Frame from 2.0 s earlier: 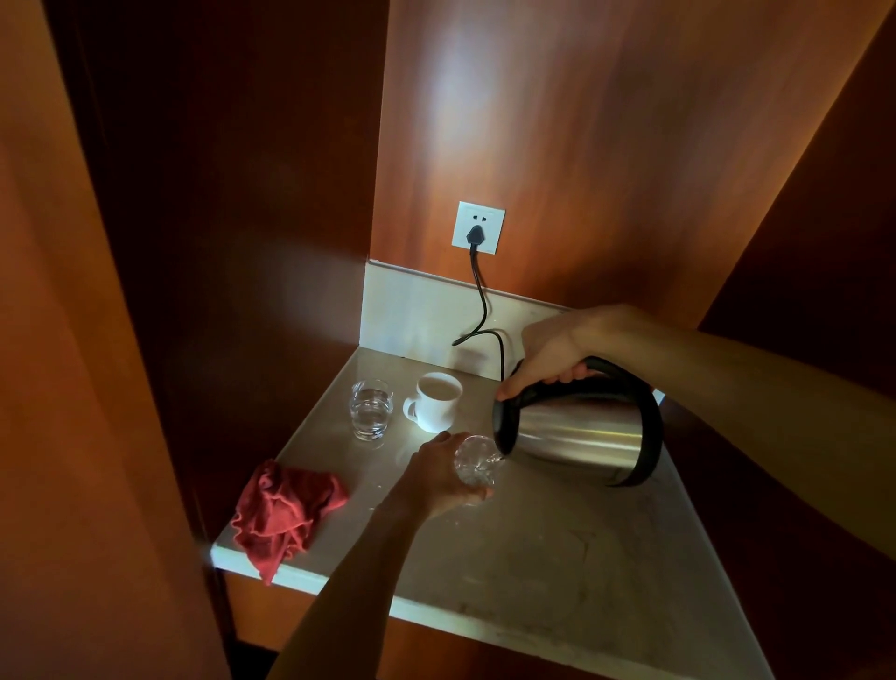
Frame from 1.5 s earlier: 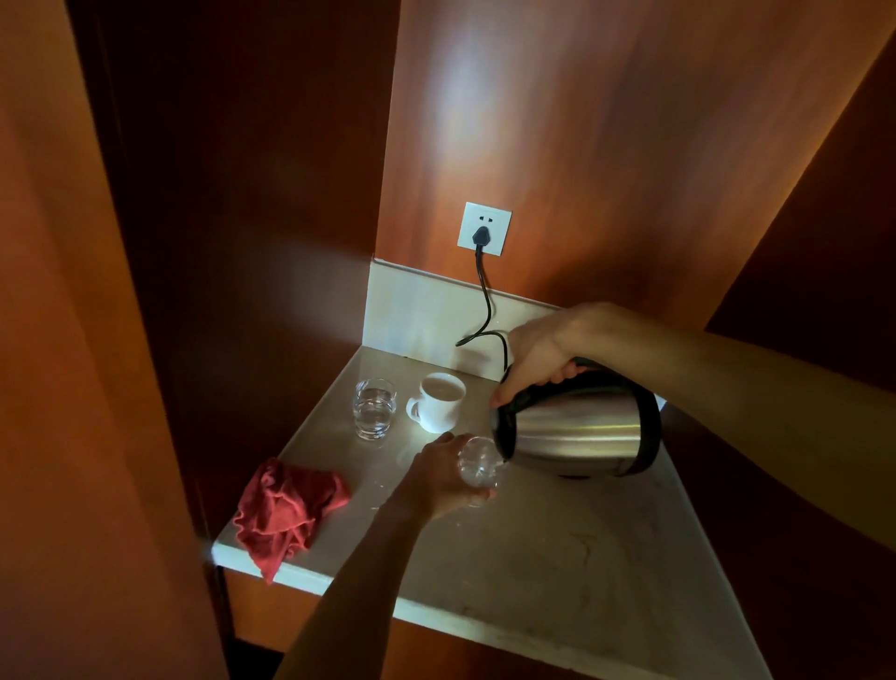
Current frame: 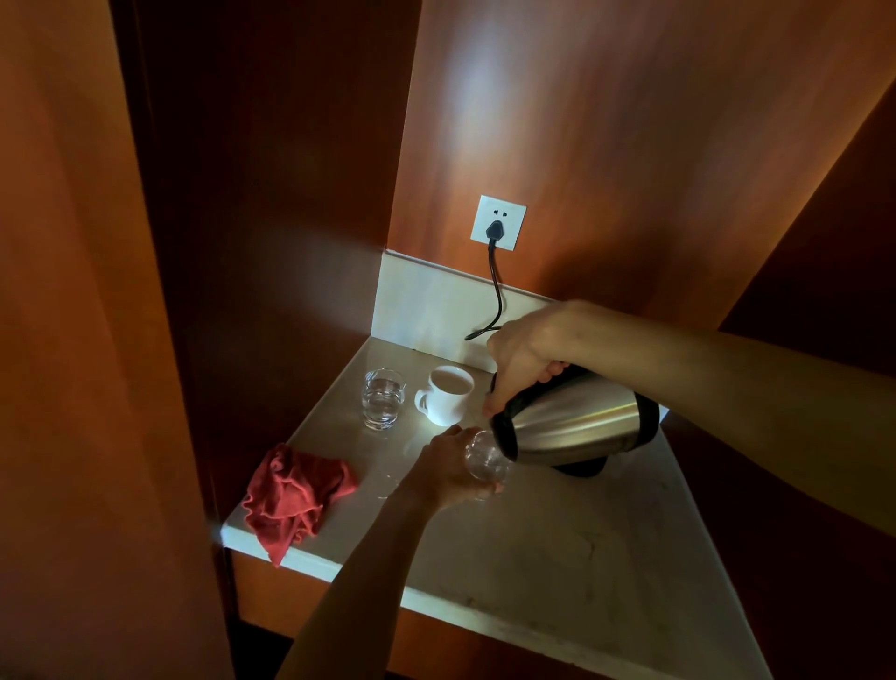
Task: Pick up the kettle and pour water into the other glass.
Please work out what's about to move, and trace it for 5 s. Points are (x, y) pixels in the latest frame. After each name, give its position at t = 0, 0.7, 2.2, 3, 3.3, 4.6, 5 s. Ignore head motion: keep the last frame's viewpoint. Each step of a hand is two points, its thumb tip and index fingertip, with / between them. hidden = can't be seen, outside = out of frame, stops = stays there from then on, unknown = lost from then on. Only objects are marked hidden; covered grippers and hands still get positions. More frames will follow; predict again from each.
stainless steel electric kettle: (574, 418) (591, 434) (608, 431) (585, 410) (591, 412) stops
clear drinking glass: (487, 458) (487, 458) (490, 458) (491, 458) (489, 458) (516, 390) (514, 392)
left hand: (502, 491)/(490, 434) (501, 490)/(493, 433) (504, 493)/(493, 434) (510, 495)/(511, 437) (510, 498)/(499, 438) (542, 401)/(506, 371) (540, 399)/(505, 376)
right hand: (488, 409)/(531, 383) (515, 390)/(568, 375) (589, 346)/(644, 368) (626, 376)/(630, 421) (638, 373)/(634, 418) (646, 378)/(652, 422) (642, 379)/(641, 420)

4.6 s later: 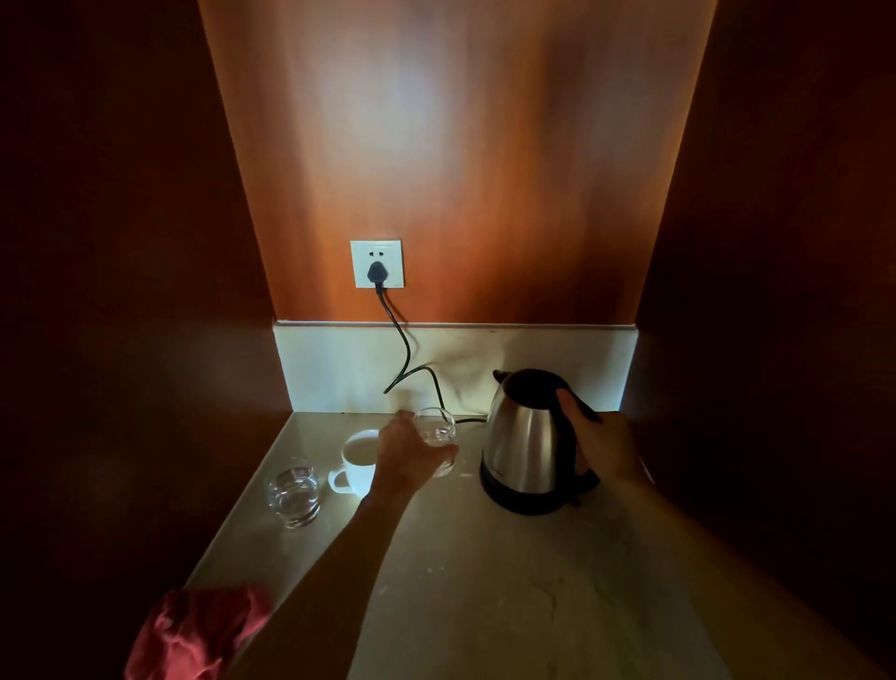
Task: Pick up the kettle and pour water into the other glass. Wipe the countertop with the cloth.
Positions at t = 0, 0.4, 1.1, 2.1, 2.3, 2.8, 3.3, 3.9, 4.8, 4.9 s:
red cloth: (193, 634) (193, 634) (193, 634) (193, 634) (193, 634) (214, 633) (311, 600) (274, 560) (258, 550) (261, 565)
left hand: (460, 448)/(419, 422) (465, 442)/(425, 424) (441, 447)/(424, 441) (432, 477)/(421, 459) (377, 501)/(367, 482) (204, 670)/(179, 629) (271, 598)/(260, 569) (296, 617)/(281, 581) (236, 607)/(239, 571) (248, 629)/(239, 604)
right hand: (559, 393)/(579, 440) (557, 394)/(570, 438) (558, 395)/(581, 439) (557, 401)/(578, 382) (467, 453)/(459, 423) (205, 642)/(199, 609) (317, 592)/(329, 590) (295, 585)/(286, 555) (253, 597)/(250, 551) (267, 608)/(256, 562)

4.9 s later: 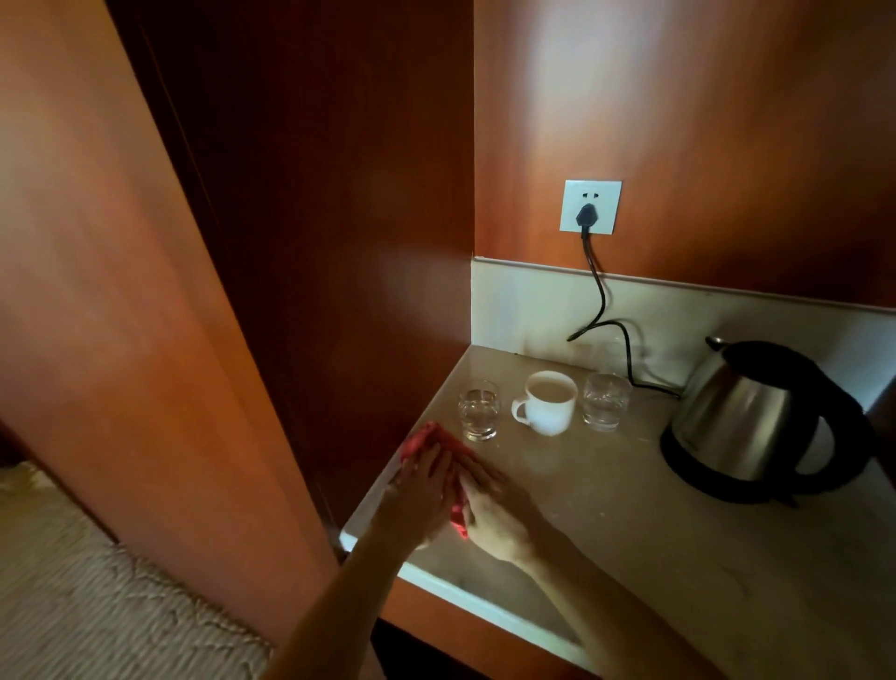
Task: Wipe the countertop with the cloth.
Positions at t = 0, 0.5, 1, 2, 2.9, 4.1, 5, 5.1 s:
red cloth: (442, 463) (495, 493) (608, 527) (602, 481) (600, 459) (612, 478) (624, 551) (622, 555)
left hand: (437, 507)/(428, 486) (501, 559)/(482, 535) (618, 597)/(606, 565) (615, 516)/(612, 483) (632, 490)/(618, 464) (633, 513)/(625, 498) (641, 592)/(633, 563) (637, 597)/(631, 567)
right hand: (457, 495)/(449, 457) (516, 543)/(509, 515) (653, 594)/(646, 566) (627, 520)/(631, 500) (643, 464)/(632, 445) (647, 512)/(646, 499) (652, 590)/(651, 552) (642, 611)/(645, 581)

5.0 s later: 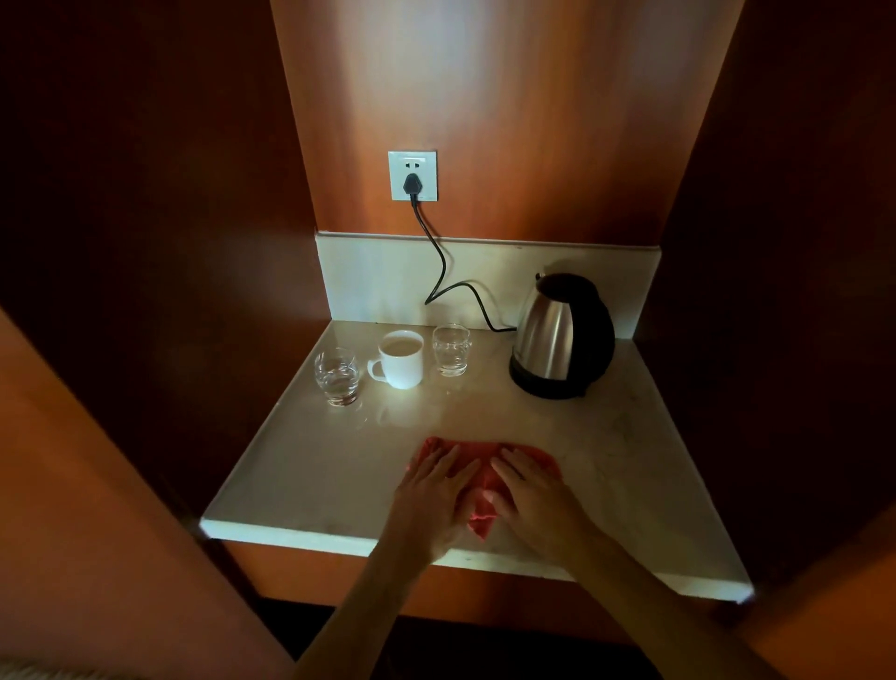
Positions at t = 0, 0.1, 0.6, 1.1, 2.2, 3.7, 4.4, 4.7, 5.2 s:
red cloth: (483, 472) (481, 475) (412, 429) (363, 458) (465, 416) (475, 460) (463, 438) (420, 465) (401, 459)
left hand: (478, 490)/(476, 472) (475, 495)/(474, 476) (405, 437)/(408, 418) (358, 461)/(362, 443) (462, 430)/(463, 416) (469, 474)/(472, 452) (460, 456)/(462, 441) (413, 482)/(416, 465) (402, 478)/(400, 470)
right hand: (488, 487)/(490, 461) (483, 506)/(489, 485) (412, 437)/(415, 413) (369, 469)/(374, 462) (474, 420)/(470, 409) (484, 462)/(479, 448) (466, 449)/(464, 426) (426, 485)/(429, 477) (410, 478)/(411, 468)

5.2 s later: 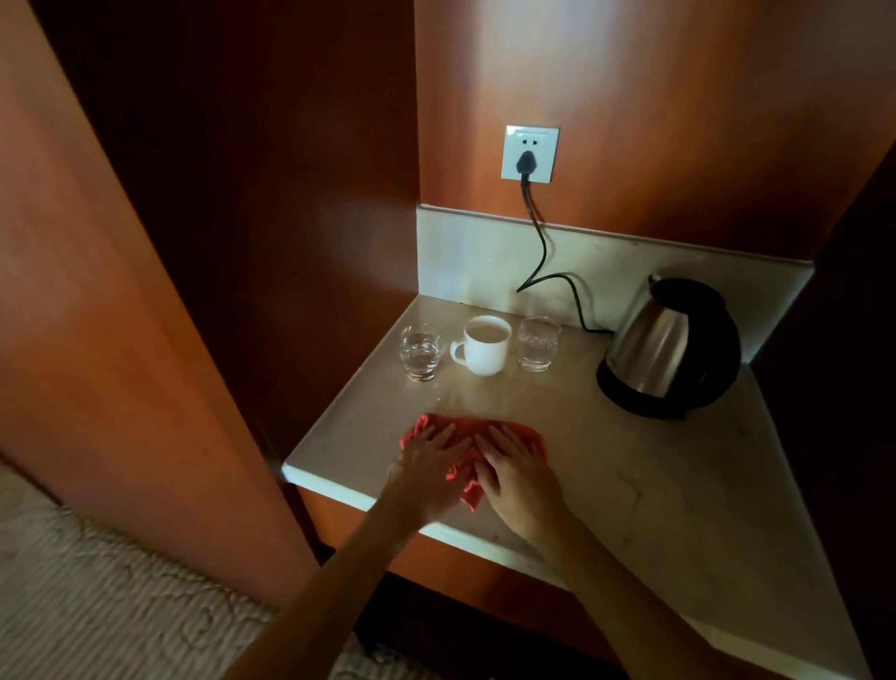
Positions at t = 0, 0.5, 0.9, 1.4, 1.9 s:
red cloth: (472, 447) (576, 431) (510, 442) (449, 446) (383, 415)
left hand: (471, 467)/(468, 457) (577, 456)/(576, 425) (510, 468)/(510, 454) (451, 463)/(453, 436) (366, 438)/(372, 433)
right hand: (479, 468)/(479, 457) (585, 444)/(581, 432) (519, 467)/(517, 452) (458, 470)/(460, 455) (383, 450)/(395, 430)

